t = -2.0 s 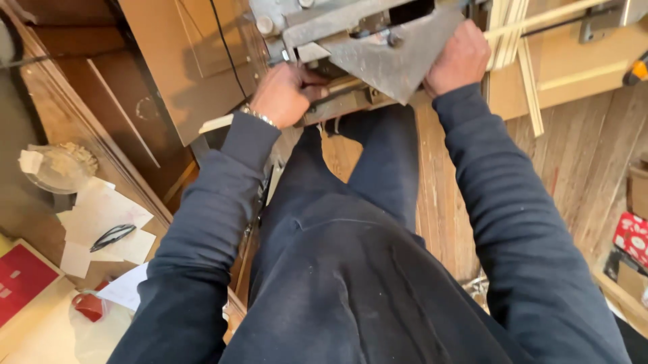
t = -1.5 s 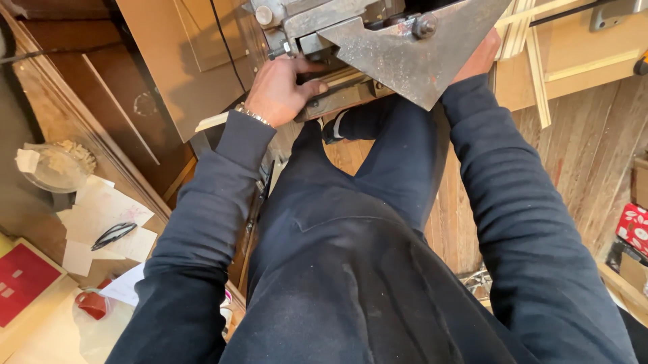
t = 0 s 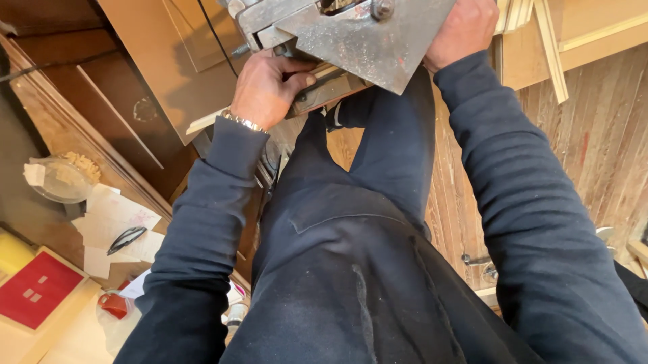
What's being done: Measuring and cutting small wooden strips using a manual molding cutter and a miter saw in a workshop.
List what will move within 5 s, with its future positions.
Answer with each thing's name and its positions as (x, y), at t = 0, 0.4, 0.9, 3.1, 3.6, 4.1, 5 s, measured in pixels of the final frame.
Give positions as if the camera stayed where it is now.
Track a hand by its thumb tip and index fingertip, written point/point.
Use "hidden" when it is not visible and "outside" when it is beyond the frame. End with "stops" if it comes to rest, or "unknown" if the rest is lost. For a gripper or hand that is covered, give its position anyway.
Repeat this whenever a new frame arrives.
long wooden molding strip: (336, 69) (336, 64) (337, 64) (332, 63) (334, 61) (347, 63) (374, 31)
wooden template strip: (271, 95) (269, 92) (269, 93) (269, 94) (271, 92) (268, 99) (298, 67)
left hand: (311, 78)/(308, 67) (312, 76)/(309, 68) (313, 78)/(308, 67) (310, 77)/(306, 65) (312, 75)/(311, 64) (312, 80)/(309, 70) (330, 47)/(323, 36)

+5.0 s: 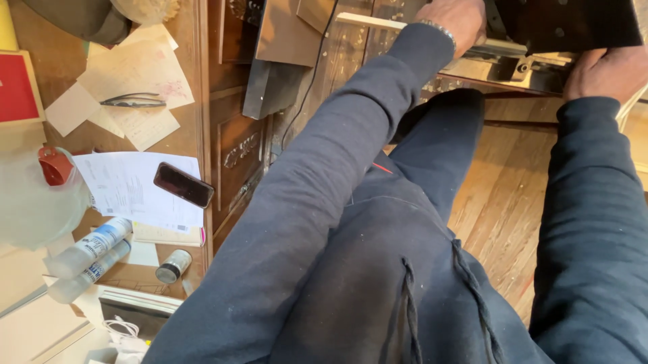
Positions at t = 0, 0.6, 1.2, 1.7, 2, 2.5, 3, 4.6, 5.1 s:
long wooden molding strip: (511, 48) (514, 47) (515, 43) (517, 42) (520, 41) (545, 62) outside (501, 50) (471, 57)
left hand: (481, 33)/(479, 21) (476, 30)/(473, 27) (479, 30)/(482, 29) (482, 23)/(480, 25) (480, 24)/(482, 24) (470, 32)/(481, 36) (471, 48)/(475, 38) (459, 51)/(467, 27) (460, 51)/(462, 38)
right hand: (605, 54)/(609, 51) (616, 44)/(618, 29) (621, 42)/(622, 26) (622, 42)/(626, 23) (623, 40)/(626, 25) (613, 63)/(639, 47) (590, 54)/(607, 47) unknown

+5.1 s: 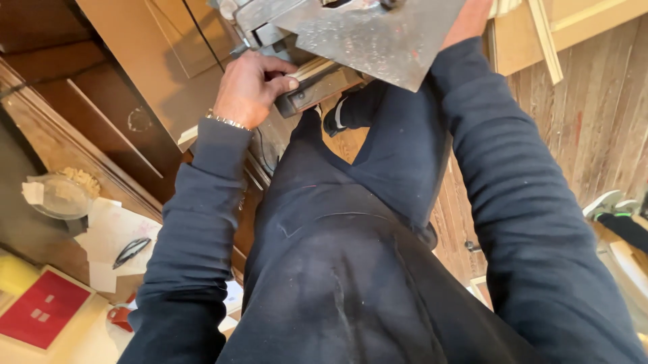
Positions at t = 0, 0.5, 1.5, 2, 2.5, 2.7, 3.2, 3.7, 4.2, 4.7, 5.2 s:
long wooden molding strip: (322, 63) (335, 54) (474, 10) outside outside outside outside outside outside (341, 68) (366, 83)
wooden template strip: (263, 96) (271, 93) (269, 111) (263, 113) (265, 110) (270, 110) (264, 110) (275, 107) (270, 104) (265, 105) (255, 113)
left hand: (294, 83)/(290, 67) (301, 80)/(298, 66) (303, 97)/(298, 82) (305, 96)/(300, 82) (304, 93)/(299, 80) (303, 92)/(299, 80) (302, 91)/(298, 80) (303, 91)/(300, 76) (303, 87)/(299, 73) (250, 111)/(234, 101) (204, 141)/(190, 131)
right hand: (435, 2)/outside (421, 24)/(431, 8) (360, 154)/(354, 123) (326, 115)/(333, 64) (328, 113)/(329, 65) (313, 133)/(309, 80) (313, 128)/(309, 74) (315, 128)/(314, 72) (314, 127)/(312, 69) (313, 130)/(307, 77) (312, 138)/(306, 86)

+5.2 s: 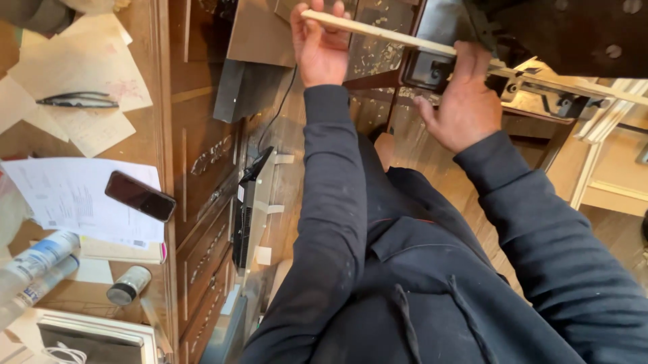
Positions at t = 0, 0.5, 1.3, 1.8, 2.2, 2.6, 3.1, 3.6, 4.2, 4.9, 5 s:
long wooden molding strip: (526, 76) (521, 78) (577, 37) (573, 33) (580, 34) (594, 40) (611, 44) (603, 55) (607, 51) (601, 47) (597, 48)
wooden template strip: (390, 35) (390, 37) (448, 38) (447, 38) (447, 41) (445, 39) (438, 36) (435, 47) (435, 44) stops
left hand: (310, 27)/(303, 6) (311, 26)/(306, 14) (435, 30)/(450, 24) (435, 38)/(449, 33) (435, 39)/(452, 35) (432, 36)/(450, 32) (414, 37)/(431, 32) (414, 42)/(431, 36) (403, 40)/(420, 34) stops
right hand: (419, 98)/(465, 43) (417, 100)/(463, 45) (444, 86)/(486, 37) (447, 82)/(482, 36) (443, 84)/(489, 38) (442, 85)/(487, 38) (442, 86)/(487, 40) stops

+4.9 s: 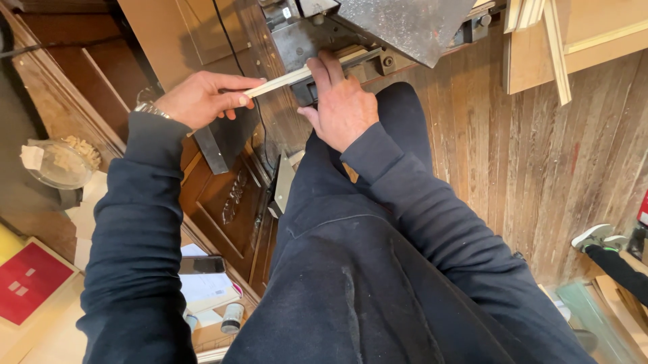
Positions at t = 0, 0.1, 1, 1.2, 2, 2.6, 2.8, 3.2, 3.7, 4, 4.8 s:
long wooden molding strip: (354, 54) (353, 56) (356, 52) (355, 52) outside outside stops
wooden template strip: (271, 86) (271, 88) (268, 86) (268, 87) (270, 82) (198, 132) (199, 161) (252, 186) (416, 165) (438, 162) (514, 147)
mitered wooden strip: hidden hidden hidden hidden hidden (192, 122) (192, 154) (245, 179) (418, 160) (438, 157) (528, 98)
left hand: (245, 100)/(261, 82) (245, 102)/(261, 83) (245, 99)/(262, 82) (246, 100)/(262, 81) (262, 98)/(255, 86) (196, 168)/(173, 152) (200, 180)/(168, 168) (248, 205)/(220, 195) (403, 182)/(396, 162) (405, 173)/(409, 159) (507, 143)/(504, 132)
right hand: (301, 113)/(316, 60) (301, 113)/(315, 59) (301, 112)/(316, 57) (300, 112)/(316, 57) (315, 102)/(312, 58) (306, 107)/(310, 85) (306, 93)/(308, 79) (316, 109)/(318, 101) (438, 153)/(417, 144) (463, 143)/(438, 138) (500, 151)/(492, 147)

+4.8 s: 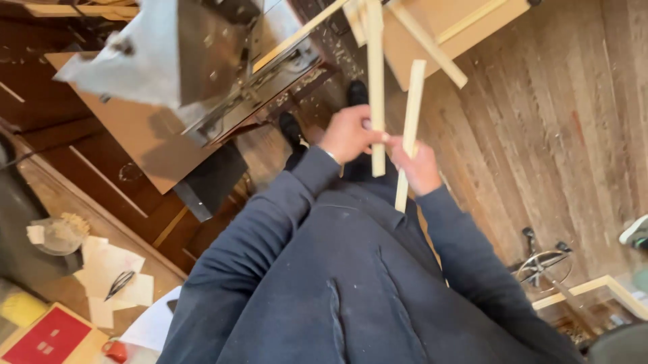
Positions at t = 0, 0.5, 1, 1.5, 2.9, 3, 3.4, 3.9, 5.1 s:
wooden template strip: (410, 133) (498, 54) outside outside outside outside outside outside outside
mitered wooden strip: (376, 86) (464, 46) (449, 1) (449, 1) (449, 1) (449, 1) (449, 1) (449, 1) (366, 93)
mitered wooden strip: (425, 42) (425, 42) (425, 42) (425, 42) (425, 42) (425, 42) (425, 42) (425, 42) (367, 99)
short wooden strip: (471, 20) (471, 20) (471, 20) (471, 20) (494, 12) (475, 2) (474, 3) outside (375, 102)
left hand: (385, 132)/(382, 122) (437, 114)/(416, 112) (379, 126)/(366, 138) (378, 121)/(364, 134) (376, 126)/(362, 139) (377, 127)/(363, 140) (378, 127)/(364, 141) (378, 128)/(365, 142) (398, 95)/(399, 93)
right hand: (398, 141)/(394, 139) (486, 96)/(496, 96) (512, 33)/(516, 34) outside/(506, 6) (500, 23)/(515, 15) (488, 18)/(506, 6) (509, 7)/outside (439, 28)/outside outside

